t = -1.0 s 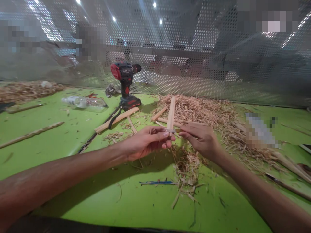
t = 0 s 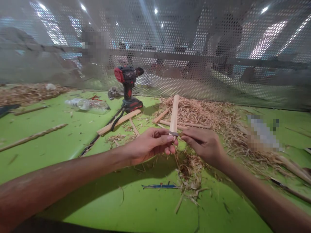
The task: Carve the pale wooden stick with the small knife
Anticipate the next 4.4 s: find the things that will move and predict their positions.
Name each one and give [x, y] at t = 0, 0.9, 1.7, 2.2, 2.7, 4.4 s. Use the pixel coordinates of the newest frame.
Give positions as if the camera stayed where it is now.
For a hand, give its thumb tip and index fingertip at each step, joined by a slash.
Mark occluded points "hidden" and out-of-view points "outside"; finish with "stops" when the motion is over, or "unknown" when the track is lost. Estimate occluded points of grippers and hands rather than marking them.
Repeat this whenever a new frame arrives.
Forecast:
pale flat wooden stick: [174, 118] [191, 131] [176, 119] [175, 117] [176, 118] [193, 132]
small carving knife: [179, 135] [213, 118] [180, 135] [180, 136] [187, 119] hidden
left hand: [175, 138]/[177, 142] [176, 161]/[180, 165] [173, 140]/[175, 140] [175, 140]/[178, 142] [172, 134]/[173, 137] [181, 161]/[181, 169]
right hand: [182, 137]/[178, 136] [209, 118]/[205, 119] [182, 137]/[177, 136] [182, 138]/[176, 138] [188, 123]/[185, 125] unknown

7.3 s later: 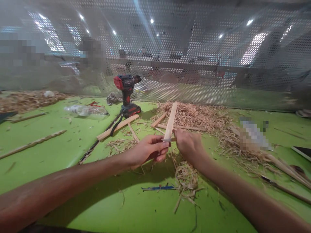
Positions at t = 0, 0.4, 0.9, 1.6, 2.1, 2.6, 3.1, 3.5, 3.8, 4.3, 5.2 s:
pale flat wooden stick: [171, 124] [171, 123] [178, 134] [170, 124] [170, 123] [168, 121] [169, 121] [168, 123] [177, 127] [170, 124] [172, 126]
small carving knife: [174, 139] [174, 139] [204, 116] [173, 142] [174, 138] [173, 139] [173, 139] [172, 138] [200, 120] [176, 134] [173, 140]
left hand: [169, 144]/[167, 148] [170, 144]/[166, 148] [175, 153]/[170, 158] [170, 144]/[170, 146] [173, 142]/[169, 149] [172, 143]/[168, 149] [175, 144]/[168, 151] [172, 143]/[166, 149] [177, 151]/[173, 160] [170, 139]/[168, 148] [171, 146]/[166, 153]
right hand: [178, 133]/[177, 136] [179, 132]/[177, 135] [207, 117]/[202, 113] [176, 139]/[174, 142] [178, 136]/[176, 139] [176, 138]/[175, 142] [179, 135]/[175, 139] [178, 133]/[174, 135] [198, 119]/[196, 126] [176, 133]/[175, 142] [180, 136]/[176, 139]

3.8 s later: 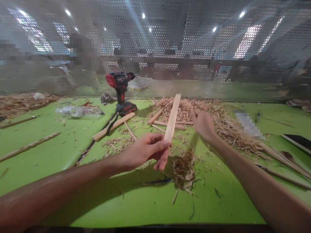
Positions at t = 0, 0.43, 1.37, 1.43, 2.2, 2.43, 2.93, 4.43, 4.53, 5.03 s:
pale flat wooden stick: [172, 121] [165, 119] [167, 121] [167, 121] [172, 132] [172, 125] [166, 118] [163, 117] stops
small carving knife: [195, 114] [173, 129] [169, 136] [170, 136] [194, 118] [201, 112] [169, 133] stops
left hand: [173, 144]/[169, 153] [166, 134]/[164, 142] [168, 140]/[163, 147] [168, 140]/[162, 147] [170, 145]/[164, 153] [170, 144]/[165, 152] [168, 138]/[164, 143] [163, 133]/[162, 139] [164, 132]/[162, 139] [167, 134]/[163, 144]
right hand: [193, 113]/[192, 121] [172, 128]/[172, 137] [176, 131]/[173, 134] [177, 131]/[173, 134] [192, 121]/[189, 124] [201, 113]/[200, 119] [174, 133]/[172, 137] [169, 131]/[169, 135] [169, 131]/[169, 134] [171, 128]/[171, 131]

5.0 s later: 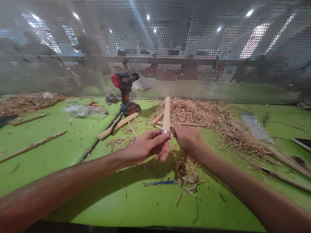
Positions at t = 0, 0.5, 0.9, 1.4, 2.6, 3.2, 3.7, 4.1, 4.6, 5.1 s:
pale flat wooden stick: [167, 118] [167, 119] [176, 122] [169, 119] [170, 116] [179, 129] [173, 119] [169, 119] [172, 120] [166, 115]
small carving knife: [172, 132] [171, 130] [198, 113] [172, 132] [172, 132] [207, 111] [176, 128] [171, 132] [174, 128] [197, 112]
left hand: [170, 135]/[166, 145] [169, 134]/[164, 145] [173, 142]/[171, 152] [169, 134]/[166, 143] [171, 138]/[164, 146] [175, 150]/[170, 158] [169, 138]/[168, 143] [171, 137]/[168, 143] [170, 137]/[163, 146] [171, 137]/[171, 140]
right hand: [174, 129]/[174, 132] [173, 127]/[173, 132] [195, 113]/[195, 118] [174, 131]/[174, 134] [176, 126]/[176, 130] [205, 108]/[204, 113] [177, 127]/[177, 132] [176, 130]/[175, 133] [178, 125]/[177, 129] [189, 113]/[196, 123]

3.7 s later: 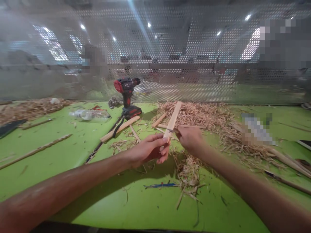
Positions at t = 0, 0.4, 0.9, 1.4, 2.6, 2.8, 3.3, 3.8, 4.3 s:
pale flat wooden stick: [173, 122] [169, 121] [171, 123] [165, 118] [157, 157] [154, 153] [156, 157] [168, 168] [157, 157]
small carving knife: [176, 130] [171, 135] [175, 131] [197, 114] [183, 130] [181, 126] [171, 134] [179, 123] [171, 134]
left hand: [169, 140]/[168, 146] [171, 139]/[168, 145] [170, 139]/[163, 148] [171, 140]/[171, 142] [173, 144]/[169, 150] [173, 142]/[162, 149] [175, 147]/[166, 150] [182, 162]/[173, 168] [174, 144]/[165, 159]
right hand: [178, 130]/[177, 134] [176, 133]/[176, 135] [179, 128]/[178, 131] [188, 115]/[196, 126] [176, 132]/[174, 133] [179, 127]/[181, 135] [174, 128]/[178, 134] [186, 121]/[187, 126] [172, 127]/[176, 136]

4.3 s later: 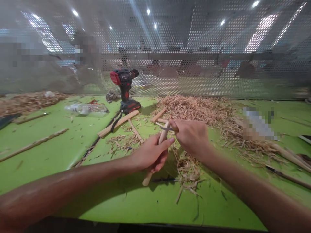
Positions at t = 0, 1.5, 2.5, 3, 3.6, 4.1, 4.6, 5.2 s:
pale flat wooden stick: [156, 153] [158, 154] [158, 144] [162, 147] [160, 146] stops
small carving knife: [172, 129] hidden [175, 124] [199, 110] [177, 129] [180, 127] [181, 125] [179, 128]
left hand: [175, 139]/[165, 154] [175, 144]/[167, 150] [167, 135]/[164, 140] [171, 144]/[172, 151] [169, 137]/[165, 144] stops

